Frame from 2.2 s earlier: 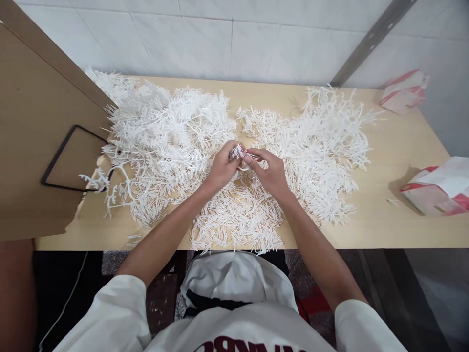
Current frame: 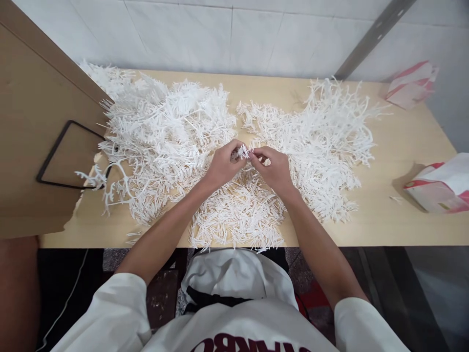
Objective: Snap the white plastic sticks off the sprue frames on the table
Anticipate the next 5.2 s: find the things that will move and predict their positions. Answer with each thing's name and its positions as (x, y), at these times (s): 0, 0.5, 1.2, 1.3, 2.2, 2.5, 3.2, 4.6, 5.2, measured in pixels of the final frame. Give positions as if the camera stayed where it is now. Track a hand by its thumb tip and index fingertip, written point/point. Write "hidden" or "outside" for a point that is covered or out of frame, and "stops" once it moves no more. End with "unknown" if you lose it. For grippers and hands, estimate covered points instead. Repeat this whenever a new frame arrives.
left hand: (245, 158)/(244, 154) (247, 160)/(245, 155) (236, 161)/(248, 153) (240, 163)/(249, 155) (245, 150)/(241, 150) (250, 155)/(246, 158) (250, 149)/(243, 146) (239, 143)/(235, 143) (253, 152)/(247, 152)
right hand: (250, 156)/(248, 156) (254, 157)/(252, 163) (251, 161)/(250, 161) (251, 160)/(251, 161) (243, 160)/(244, 155) (247, 160)/(251, 168) (256, 147)/(253, 154) (275, 139)/(268, 148) (250, 154)/(249, 159)

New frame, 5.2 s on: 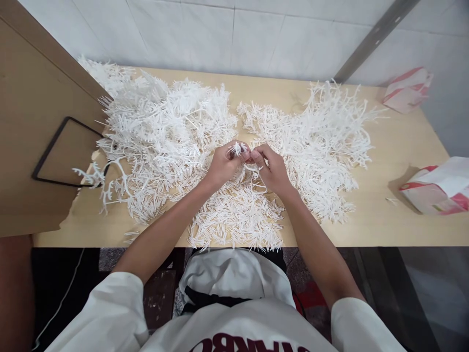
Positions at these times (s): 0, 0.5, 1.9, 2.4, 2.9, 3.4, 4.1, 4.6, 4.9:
white plastic branching sprue frame: (246, 166) (240, 159) (244, 169) (207, 147) (200, 157) (243, 173) (245, 182) stops
pile of loose white plastic sticks: (236, 215) (236, 215) (236, 215) (236, 199) (256, 144) hidden hidden hidden hidden
left hand: (254, 153)/(248, 153) (231, 135)/(229, 135) (252, 149)/(249, 147) (201, 111)/(203, 116) (204, 112)/(213, 130) (252, 149)/(247, 153) (252, 157)/(250, 157) (247, 157)/(245, 155) (248, 161)/(245, 157)
right hand: (251, 154)/(250, 159) (278, 138)/(265, 143) (247, 163)/(242, 162) (203, 260)/(191, 251) (236, 172)/(231, 167) (260, 137)/(251, 138) (253, 151)/(250, 151) (250, 154)/(246, 157) (253, 153)/(256, 165)

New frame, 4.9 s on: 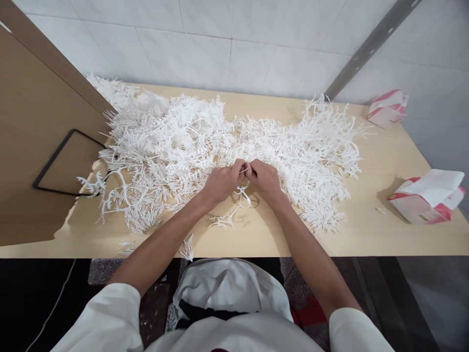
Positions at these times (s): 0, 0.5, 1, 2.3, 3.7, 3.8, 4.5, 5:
white plastic branching sprue frame: (240, 195) (231, 190) (234, 195) (233, 191) (232, 190) (233, 190) (231, 192) (229, 193)
left hand: (243, 171)/(241, 168) (234, 153)/(233, 155) (243, 167)/(242, 166) (241, 158)/(239, 160) (244, 163)/(242, 154) (244, 164)/(241, 156) (244, 166)/(241, 169) (245, 168)/(239, 172)
right hand: (248, 164)/(251, 175) (245, 166)/(243, 158) (245, 165)/(244, 171) (248, 161)/(245, 156) (245, 164)/(239, 161) (244, 165)/(240, 164) (245, 166)/(244, 173) (247, 165)/(250, 181)

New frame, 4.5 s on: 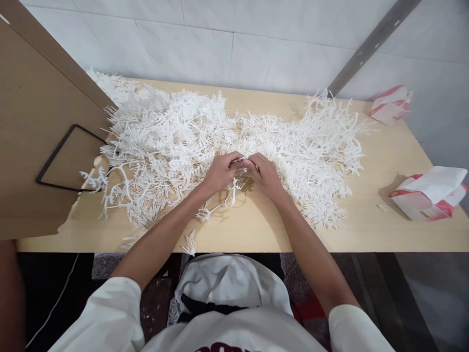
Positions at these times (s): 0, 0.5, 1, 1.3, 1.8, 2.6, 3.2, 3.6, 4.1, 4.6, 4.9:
left hand: (245, 162)/(243, 166) (246, 164)/(240, 168) (249, 158)/(238, 162) (245, 161)/(236, 168) (242, 163)/(240, 169) (238, 165)/(236, 172) (231, 172)/(238, 174) (249, 164)/(246, 164) (232, 169)/(240, 173) (244, 160)/(241, 164) (244, 162)/(244, 163)
right hand: (246, 162)/(245, 169) (249, 161)/(251, 177) (248, 159)/(243, 161) (244, 165)/(242, 169) (243, 168)/(243, 174) (245, 168)/(243, 175) (247, 173)/(251, 179) (249, 163)/(248, 166) (250, 172)/(254, 176) (251, 163)/(248, 161) (245, 166)/(241, 168)

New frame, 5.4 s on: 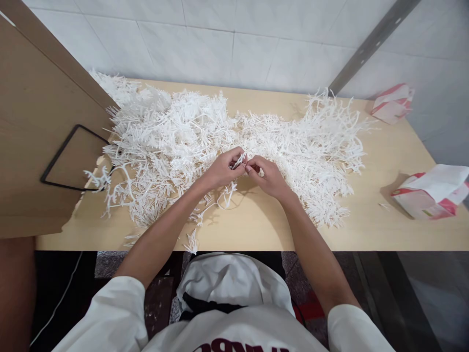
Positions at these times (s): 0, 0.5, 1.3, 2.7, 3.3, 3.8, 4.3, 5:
white plastic branching sprue frame: (229, 189) (228, 187) (218, 192) (239, 185) (242, 189) (242, 192) (245, 193) (246, 189)
left hand: (246, 166)/(243, 166) (248, 157)/(243, 157) (232, 165)/(238, 164) (250, 156)/(248, 163) (247, 163)/(246, 159) (255, 165)/(247, 162) (254, 168)/(250, 170) (249, 161)/(244, 162)
right hand: (247, 167)/(247, 172) (251, 162)/(245, 159) (248, 175)/(248, 181) (257, 158)/(256, 146) (245, 166)/(248, 162) (252, 161)/(252, 169) (253, 160)/(251, 170) (261, 152)/(256, 151)

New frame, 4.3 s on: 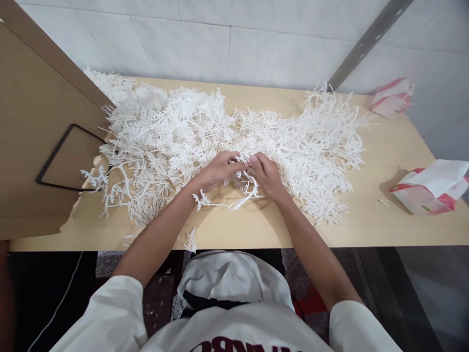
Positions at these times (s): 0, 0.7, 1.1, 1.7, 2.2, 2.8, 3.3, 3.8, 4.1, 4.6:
left hand: (253, 165)/(248, 168) (248, 159)/(242, 160) (249, 161)/(240, 163) (248, 164)/(241, 168) (240, 165)/(238, 168) (243, 164)/(243, 166) (237, 167)/(241, 168) (243, 158)/(243, 160) (247, 157)/(239, 156) (244, 158)/(233, 164)
right hand: (251, 158)/(250, 167) (259, 149)/(255, 149) (251, 156)/(250, 163) (249, 159)/(255, 172) (252, 162)/(258, 174) (252, 157)/(255, 167) (249, 164)/(250, 168) (255, 154)/(253, 155) (246, 157)/(244, 156) (246, 158)/(246, 163)

